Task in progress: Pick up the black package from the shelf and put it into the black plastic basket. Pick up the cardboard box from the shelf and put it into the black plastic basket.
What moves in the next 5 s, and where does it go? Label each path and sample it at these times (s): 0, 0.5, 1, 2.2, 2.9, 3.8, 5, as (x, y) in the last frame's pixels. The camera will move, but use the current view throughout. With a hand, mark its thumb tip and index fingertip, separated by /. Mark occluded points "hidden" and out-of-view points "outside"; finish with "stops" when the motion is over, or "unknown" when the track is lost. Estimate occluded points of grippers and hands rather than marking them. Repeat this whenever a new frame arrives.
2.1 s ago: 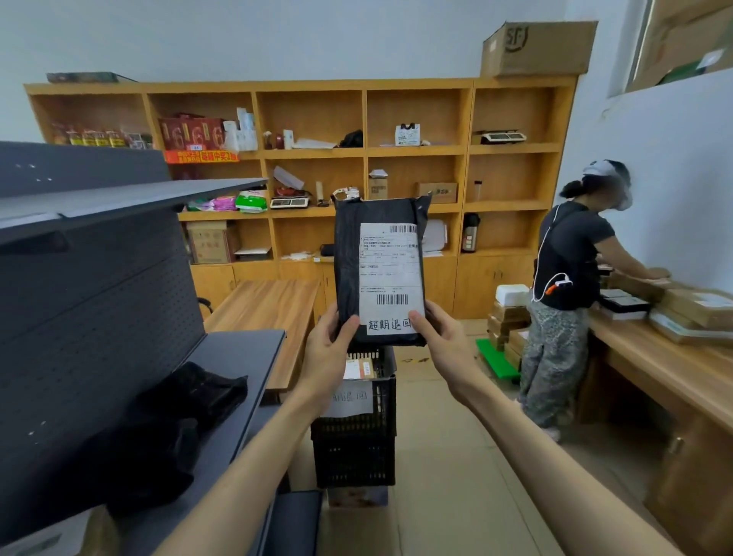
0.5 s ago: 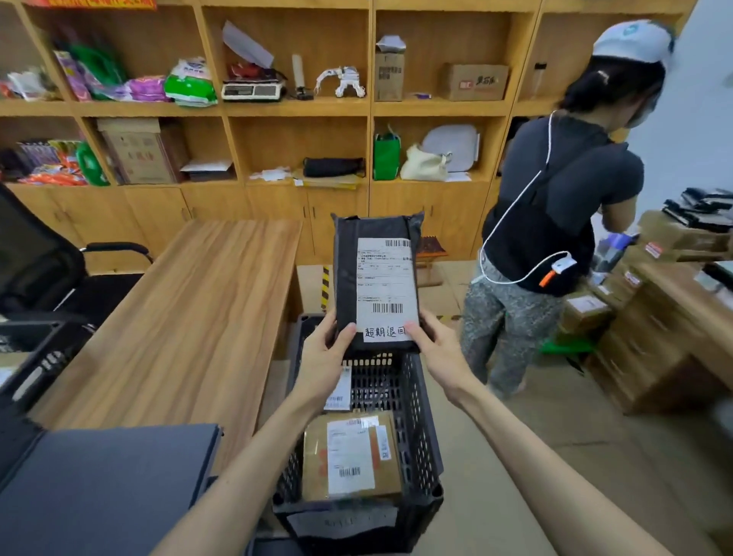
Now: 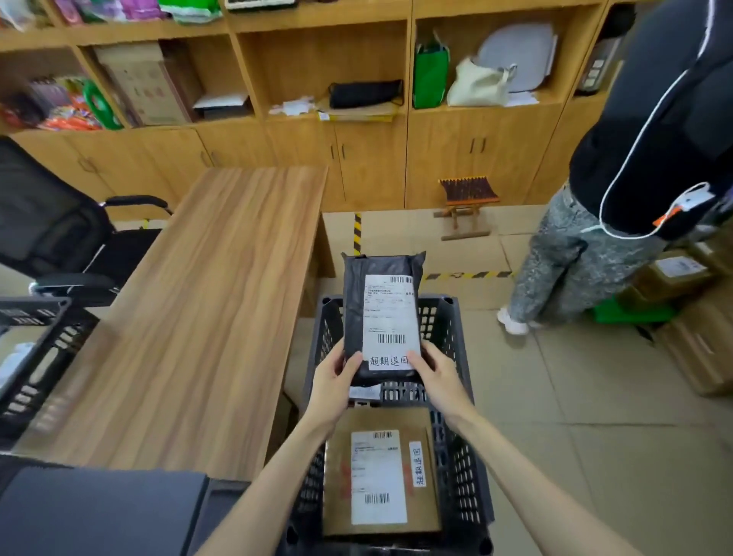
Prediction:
black plastic mailer package: (383, 315) (391, 357) (409, 370) (423, 363) hidden hidden hidden
left hand: (359, 356)/(361, 336) (373, 384)/(369, 374) (392, 383)/(386, 380) (384, 263)/(376, 258) outside unknown
right hand: (408, 352)/(404, 340) (410, 382)/(410, 377) (426, 389)/(425, 389) (409, 265)/(418, 274) (28, 351)/(78, 322) unknown

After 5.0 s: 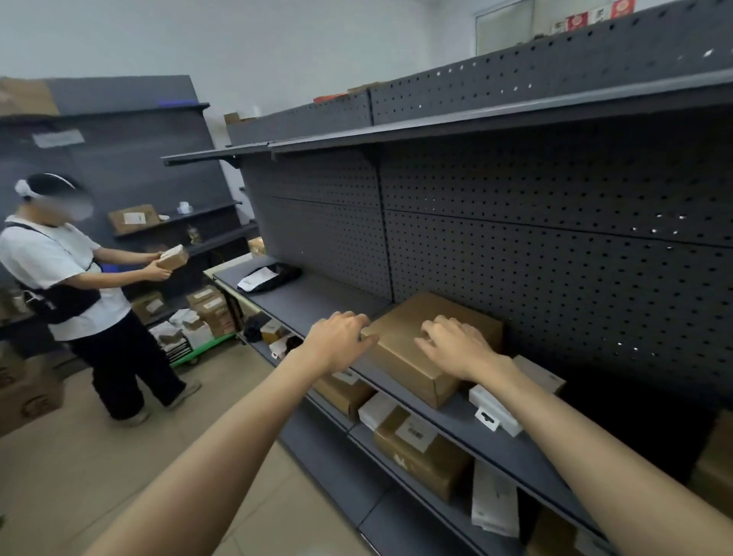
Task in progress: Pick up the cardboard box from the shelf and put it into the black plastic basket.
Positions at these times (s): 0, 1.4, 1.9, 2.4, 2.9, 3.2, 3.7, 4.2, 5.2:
large square cardboard box: (426, 342) (413, 335) (415, 319) (369, 293) (344, 283) (359, 290) (388, 319) (396, 330) (388, 339)
left hand: (377, 333)/(366, 323) (373, 333)/(379, 321) (379, 335)/(389, 330) (362, 274)/(379, 260) (332, 257)/(344, 256) (329, 265)/(334, 265) (344, 305)/(350, 306) (354, 318)/(359, 323) (364, 304)/(362, 296)
right hand: (418, 336)/(427, 337) (421, 359)/(451, 380) (415, 303)/(451, 307) (381, 278)/(397, 273) (379, 296)/(392, 296) (387, 324)/(400, 334) (409, 346)/(430, 358) (414, 352)/(441, 363) (412, 356)/(436, 366)

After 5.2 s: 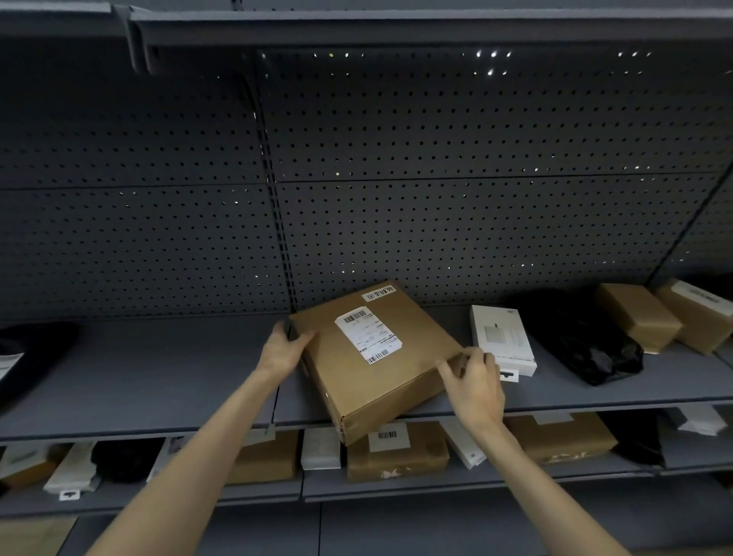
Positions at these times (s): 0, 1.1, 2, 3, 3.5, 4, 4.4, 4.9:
large square cardboard box: (376, 357) (378, 357) (399, 352) (364, 346) (364, 257) (356, 250) (376, 246) (571, 248)
left hand: (314, 328)/(285, 319) (315, 362)/(303, 361) (359, 365)/(336, 367) (303, 361)/(295, 364) (294, 296)/(274, 277) (288, 294)/(268, 274) (306, 283)/(288, 265) (484, 264)/(462, 244)
right hand: (440, 360)/(464, 355) (419, 359)/(438, 346) (412, 377)/(448, 388) (425, 343)/(425, 350) (439, 280)/(436, 266) (434, 272)/(431, 255) (452, 270)/(450, 255) (662, 293)/(669, 273)

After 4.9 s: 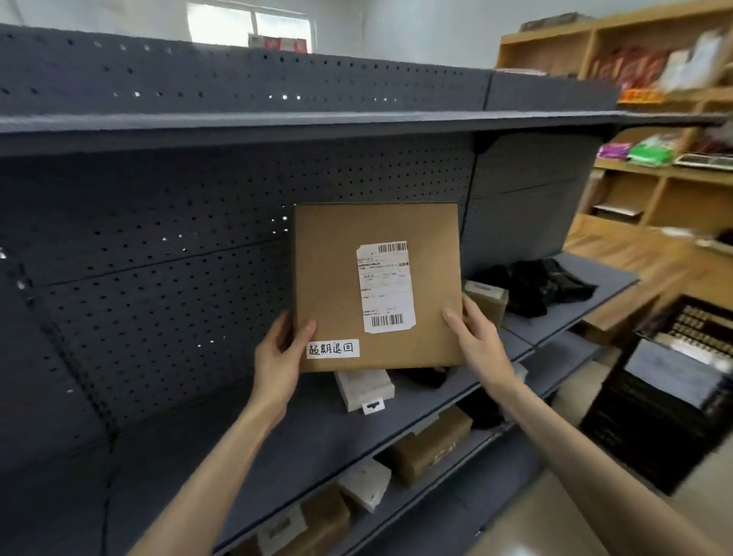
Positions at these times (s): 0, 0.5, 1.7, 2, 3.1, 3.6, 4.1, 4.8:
large square cardboard box: (379, 287) (606, 251) outside outside outside outside outside (713, 337)
left hand: (313, 321)/(291, 304) (521, 271)/(499, 249) outside/(727, 189) (730, 200)/(726, 188) outside outside/(721, 265) (701, 296)/(687, 302) (677, 320)/(666, 325)
right hand: (447, 307)/(448, 288) (687, 296)/(689, 274) outside outside outside outside outside outside

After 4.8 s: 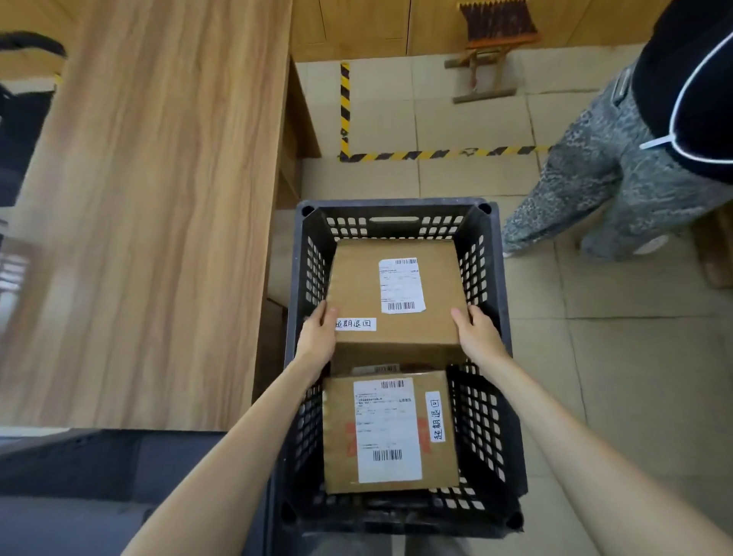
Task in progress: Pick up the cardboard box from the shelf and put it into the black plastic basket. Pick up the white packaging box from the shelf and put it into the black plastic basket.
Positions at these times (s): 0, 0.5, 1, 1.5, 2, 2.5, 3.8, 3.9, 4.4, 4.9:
large square cardboard box: (395, 298) (395, 297) (399, 318) (399, 318) hidden hidden hidden hidden hidden hidden
left hand: (332, 305)/(325, 300) (338, 297)/(329, 287) (354, 232)/(337, 204) unknown
right hand: (453, 304)/(459, 308) (458, 293)/(472, 288) (446, 212)/(457, 224) unknown

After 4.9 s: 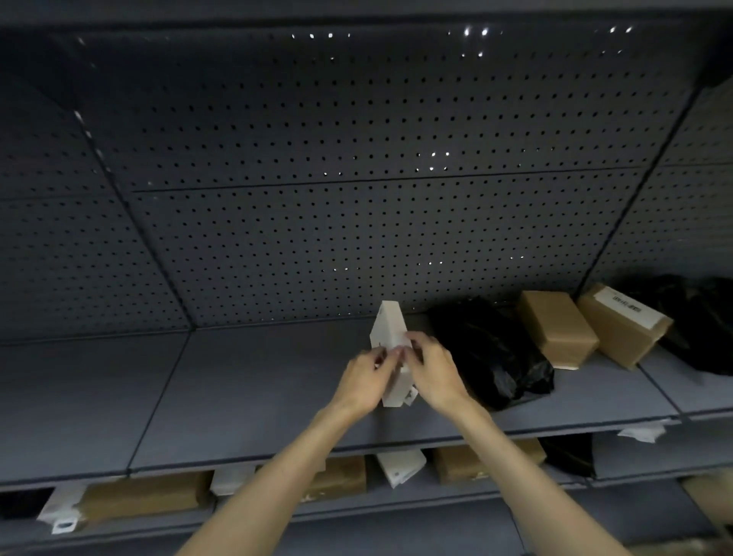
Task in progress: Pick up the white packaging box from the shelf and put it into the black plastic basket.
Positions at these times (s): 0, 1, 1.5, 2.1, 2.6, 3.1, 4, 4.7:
white packaging box with hang tab: (392, 352) (376, 374) (375, 355) (377, 342) (372, 335) (368, 259) (647, 323) outside
left hand: (398, 349)/(398, 369) (357, 383)/(355, 363) (352, 375)/(351, 353) (351, 372)/(345, 345) (348, 362)/(343, 334) (338, 291)/(337, 260) (582, 338)/(588, 301) outside
right hand: (406, 346)/(405, 333) (400, 380)/(396, 382) (400, 376)/(397, 361) (405, 362)/(404, 345) (400, 354)/(399, 335) (402, 285)/(400, 265) outside outside

